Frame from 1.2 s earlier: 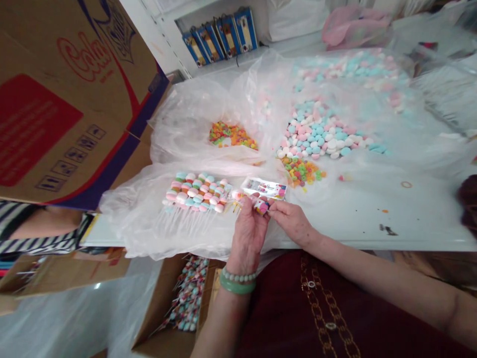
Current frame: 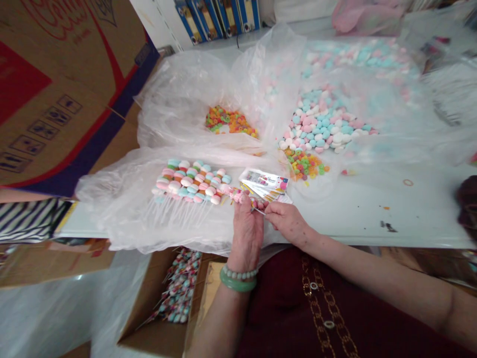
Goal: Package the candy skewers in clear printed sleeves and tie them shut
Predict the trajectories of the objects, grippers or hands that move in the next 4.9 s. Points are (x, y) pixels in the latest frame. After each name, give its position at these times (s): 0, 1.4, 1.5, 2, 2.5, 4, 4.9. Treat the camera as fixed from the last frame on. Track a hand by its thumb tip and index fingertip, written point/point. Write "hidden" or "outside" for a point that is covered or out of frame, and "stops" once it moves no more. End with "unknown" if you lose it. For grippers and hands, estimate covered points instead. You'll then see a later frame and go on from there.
left hand: (246, 191)/(247, 192) (253, 204)/(251, 199) (253, 204)/(250, 207) (262, 208)/(262, 216) (262, 209)/(263, 214) (260, 210)/(261, 213) (239, 192)/(251, 191)
right hand: (266, 215)/(270, 223) (274, 207)/(275, 216) (275, 208)/(276, 216) (269, 208)/(271, 215) (267, 210)/(269, 216) (270, 214)/(270, 220) (266, 217)/(267, 219)

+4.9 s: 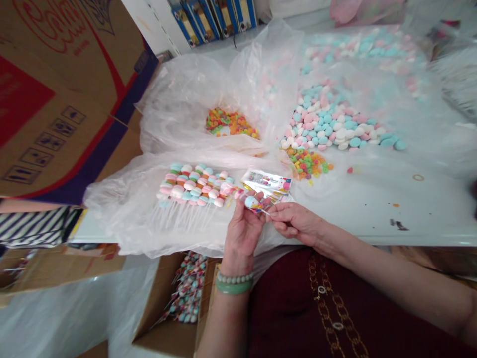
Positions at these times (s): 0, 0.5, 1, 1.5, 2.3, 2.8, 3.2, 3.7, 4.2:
candy skewer in clear printed sleeve: (242, 196) (253, 189) (254, 190) (246, 202) (238, 203) (245, 199) (248, 201) (244, 203) (248, 192)
left hand: (242, 194)/(254, 193) (260, 207)/(251, 203) (256, 209)/(255, 206) (270, 215)/(274, 220) (263, 201)/(266, 203) (269, 204)/(272, 210) (271, 209)/(277, 203) (269, 203)/(274, 199) (266, 210)/(272, 224)
right hand: (270, 219)/(271, 221) (270, 214)/(275, 216) (273, 214)/(275, 215) (272, 210)/(278, 214) (270, 216)/(271, 223) (263, 203)/(266, 211) (265, 215)/(271, 220) (268, 213)/(273, 224) (259, 204)/(258, 190)

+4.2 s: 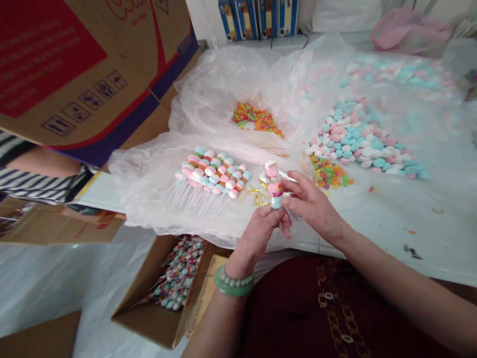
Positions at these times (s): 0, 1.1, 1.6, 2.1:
candy skewer in clear printed sleeve: (274, 187) (247, 187) (272, 184) (274, 185)
gold twist tie: hidden (273, 191) (273, 197) (273, 203)
left hand: (289, 208)/(290, 223) (249, 202)/(254, 210) (270, 203)/(269, 218) (271, 202)/(273, 215)
right hand: (285, 201)/(284, 187) (279, 196)/(276, 201) (272, 206)/(270, 212) (279, 206)/(277, 214)

